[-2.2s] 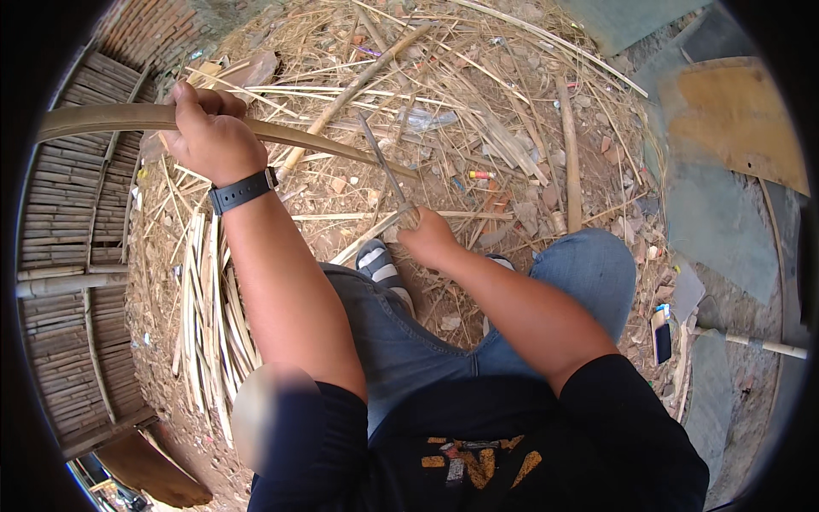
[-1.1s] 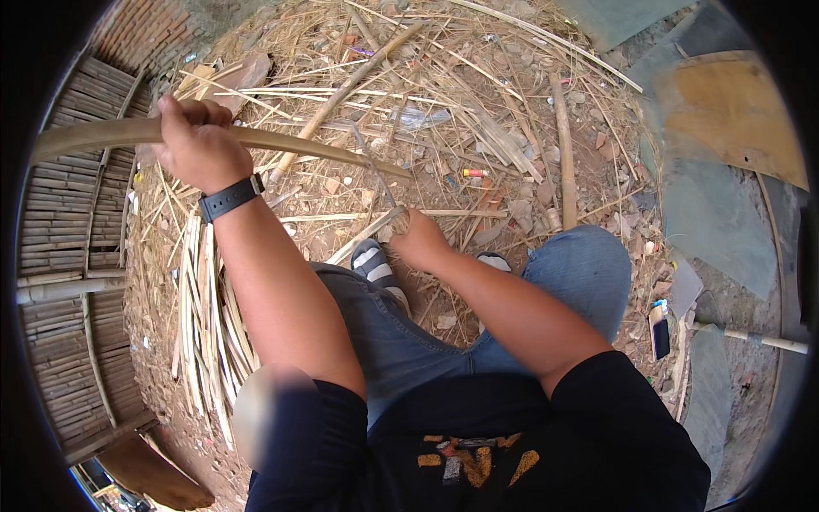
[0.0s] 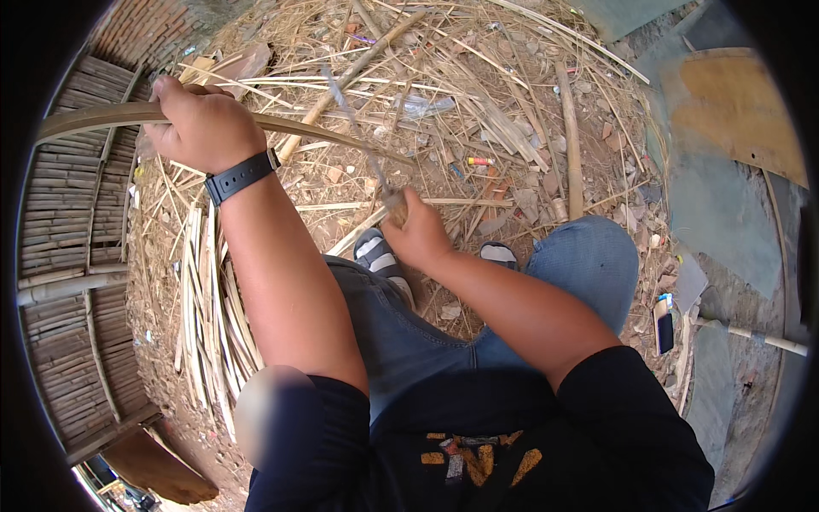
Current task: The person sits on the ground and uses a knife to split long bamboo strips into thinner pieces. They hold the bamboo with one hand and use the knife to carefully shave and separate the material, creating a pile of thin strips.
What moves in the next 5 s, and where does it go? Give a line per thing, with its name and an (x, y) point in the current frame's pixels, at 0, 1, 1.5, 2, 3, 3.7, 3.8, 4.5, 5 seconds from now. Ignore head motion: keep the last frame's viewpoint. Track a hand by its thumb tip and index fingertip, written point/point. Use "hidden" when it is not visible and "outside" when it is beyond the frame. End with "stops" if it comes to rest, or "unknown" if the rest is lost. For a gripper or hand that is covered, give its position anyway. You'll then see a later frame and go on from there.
long flat bamboo strip: (264, 123) (257, 122) (237, 141) (236, 140) (241, 136) (249, 128) (250, 125) (250, 124) (245, 130)
long knife with wooden handle: (363, 143) (372, 148) (351, 162) (363, 155) (402, 176) (337, 146) (315, 144) (371, 152) (366, 150)
left hand: (160, 82)/(176, 93) (155, 90)/(166, 98) (140, 122)/(152, 126) (141, 118)/(150, 121) (142, 115)/(154, 118) (148, 102)/(171, 114) (153, 94)/(178, 108) (150, 94)/(176, 112) (148, 101)/(174, 115)
right hand: (390, 220)/(402, 202) (373, 218)/(384, 207) (368, 226)/(377, 213) (378, 222)/(388, 210) (393, 227)/(405, 219) (367, 218)/(375, 203) (362, 218)/(369, 200) (385, 217)/(393, 204) (382, 217)/(390, 203)

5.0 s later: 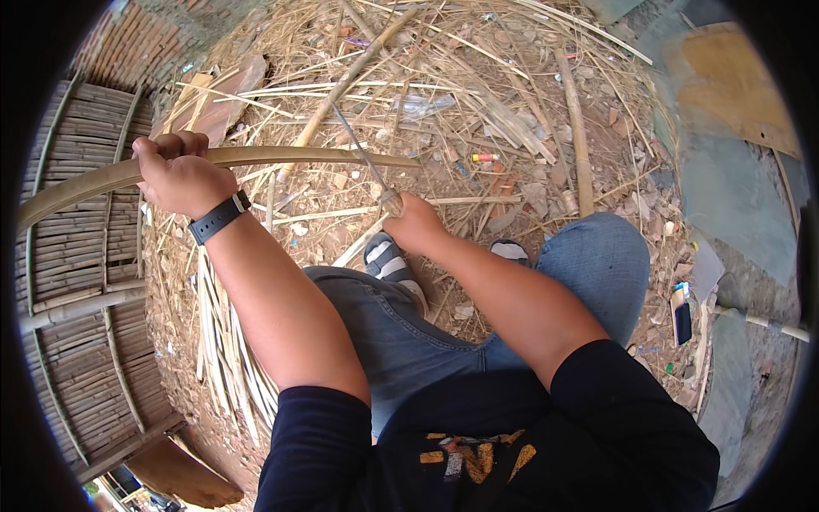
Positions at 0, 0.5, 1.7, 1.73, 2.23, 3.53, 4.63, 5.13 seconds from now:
long knife with wooden handle: (366, 157) (350, 160) (323, 158) (327, 158) (315, 156) (367, 156) stops
right hand: (387, 223)/(395, 208) (378, 225)/(388, 207) (372, 226)/(381, 207) (374, 225)/(383, 207) (367, 227)/(376, 204) (395, 217)/(404, 204) (386, 225)/(394, 210) (388, 226)/(397, 211)

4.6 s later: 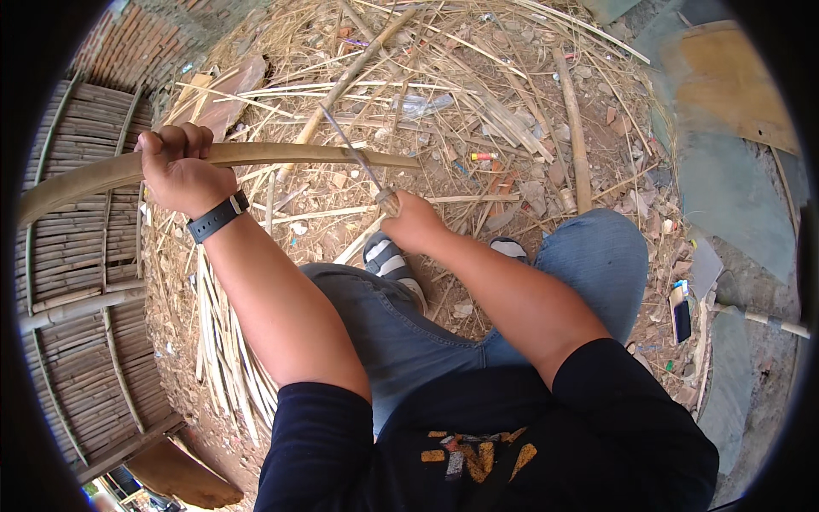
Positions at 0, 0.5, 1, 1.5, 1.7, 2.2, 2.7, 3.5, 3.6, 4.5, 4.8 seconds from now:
long knife with wooden handle: (360, 157) (364, 159) (367, 158) (368, 156) (328, 155) (342, 157) (366, 158) (310, 156) (357, 161) (363, 152) (371, 157)
left hand: (143, 133)/(163, 150) (144, 130)/(165, 145) (143, 133)/(163, 146) (147, 129)/(167, 145) (150, 128)/(171, 147) (148, 130)/(170, 146) (146, 129)/(167, 143) (150, 126)/(174, 141) (149, 124)/(173, 139) (149, 118)/(171, 130) (143, 130)/(167, 144)
right hand: (386, 223)/(394, 208) (387, 223)/(396, 209) (390, 217)/(398, 203) (392, 218)/(401, 205) (364, 225)/(374, 209) (372, 226)/(379, 209) (383, 224)/(395, 212) (357, 228)/(366, 209) (389, 224)/(396, 208) (380, 221)/(390, 204) (390, 216)/(398, 204)

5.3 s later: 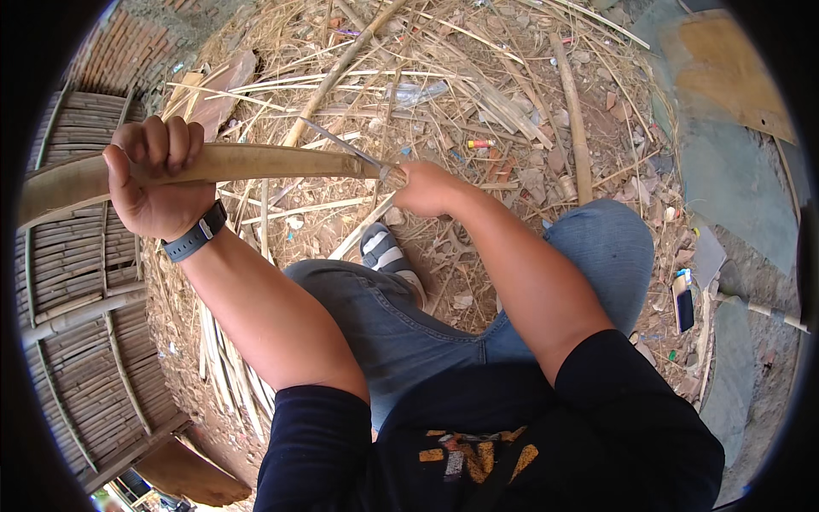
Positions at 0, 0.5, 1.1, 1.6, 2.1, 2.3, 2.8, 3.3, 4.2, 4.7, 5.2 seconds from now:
long flat bamboo strip: (230, 161) (227, 162) (229, 158) (230, 158) (232, 158) (226, 163) (238, 148) (218, 170) (182, 229) (188, 232) (193, 213)
long knife with wooden handle: (354, 150) (369, 153) (342, 143) (329, 147) (344, 155) (387, 164) (398, 161) (372, 163) (516, 18) (392, 42) (456, 18)
left hand: (105, 157)/(134, 165) (112, 151)/(140, 157) (114, 145)/(140, 146) (113, 146)/(141, 147) (117, 144)/(141, 148) (113, 153)/(136, 155) (122, 134)/(145, 135) (93, 171)/(118, 164) (106, 449)/(111, 441) (104, 442)/(107, 434) (97, 423)/(101, 417)
right hand: (400, 197)/(398, 185) (402, 206)/(403, 191) (378, 209)/(384, 195) (378, 210)/(381, 191) (385, 216)/(391, 194) (404, 219)/(412, 205) (416, 219)/(420, 203) (400, 217)/(406, 204) (533, 86)/(544, 76) (495, 109)/(498, 87) (536, 88)/(536, 62)

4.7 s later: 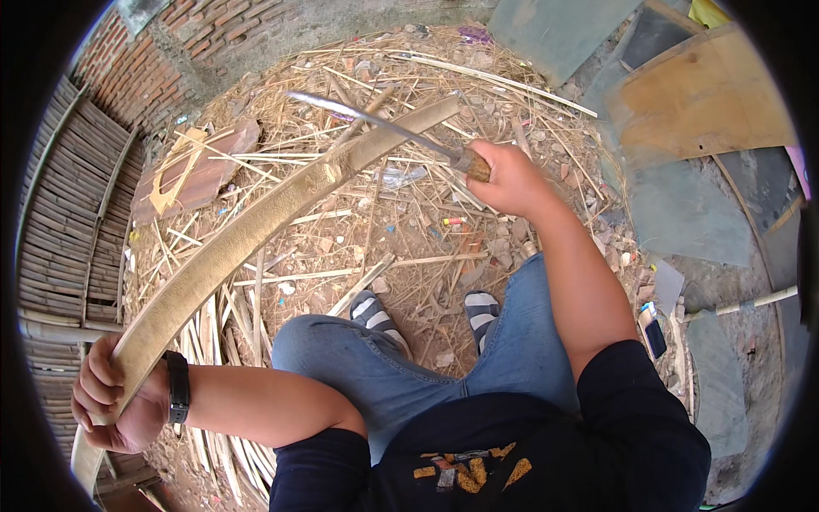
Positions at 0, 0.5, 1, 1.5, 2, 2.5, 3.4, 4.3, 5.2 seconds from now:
long flat bamboo strip: (228, 252) (230, 240) (210, 228) (207, 233) (215, 235) (227, 237) (274, 203) (278, 218) (268, 223)
long knife with wooden handle: (399, 131) (441, 113) (446, 126) (433, 138) (446, 129) (478, 117) (351, 213) (385, 233) (390, 239)
left hand: (90, 428)/(95, 421) (85, 408)/(92, 403) (83, 410)/(90, 404) (81, 407)/(89, 399) (81, 408)/(86, 400) (85, 415)/(89, 409) (190, 172)/(217, 164) (193, 204)/(202, 189) (183, 204)/(192, 189)
right hand: (470, 182)/(472, 165) (498, 164)/(498, 144) (511, 167)/(508, 146) (506, 177)/(498, 151) (508, 170)/(502, 146) (517, 160)/(520, 140) (394, 264)/(387, 239) (405, 276)/(409, 268) (408, 286)/(411, 274)

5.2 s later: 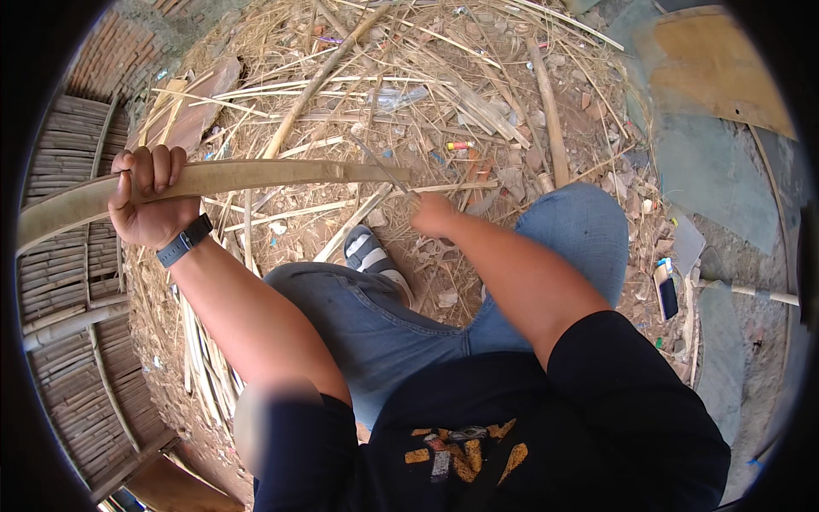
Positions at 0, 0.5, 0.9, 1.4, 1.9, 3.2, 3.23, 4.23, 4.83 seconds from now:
long flat bamboo strip: (220, 177) (228, 132) (238, 123) (226, 143) (225, 144) (224, 141) (223, 142) outside (646, 15)
long knife with wooden handle: (385, 169) (365, 144) (339, 139) (378, 162) (377, 160) (342, 157) (358, 159) (504, 43) outside
left hand: (121, 184)/(127, 164) (155, 84)/(169, 71) (155, 76)/(173, 62) (138, 105)/(151, 90) (135, 115)/(152, 94) (135, 114)/(148, 105) (134, 117)/(145, 107) unknown
right hand: (405, 222)/(410, 207) (390, 204)/(395, 193) (385, 210)/(386, 185) (408, 216)/(412, 201) (404, 212)/(412, 200) (382, 225)/(390, 208) (389, 223)/(397, 208) (463, 89)/(473, 93) (526, 25)/outside

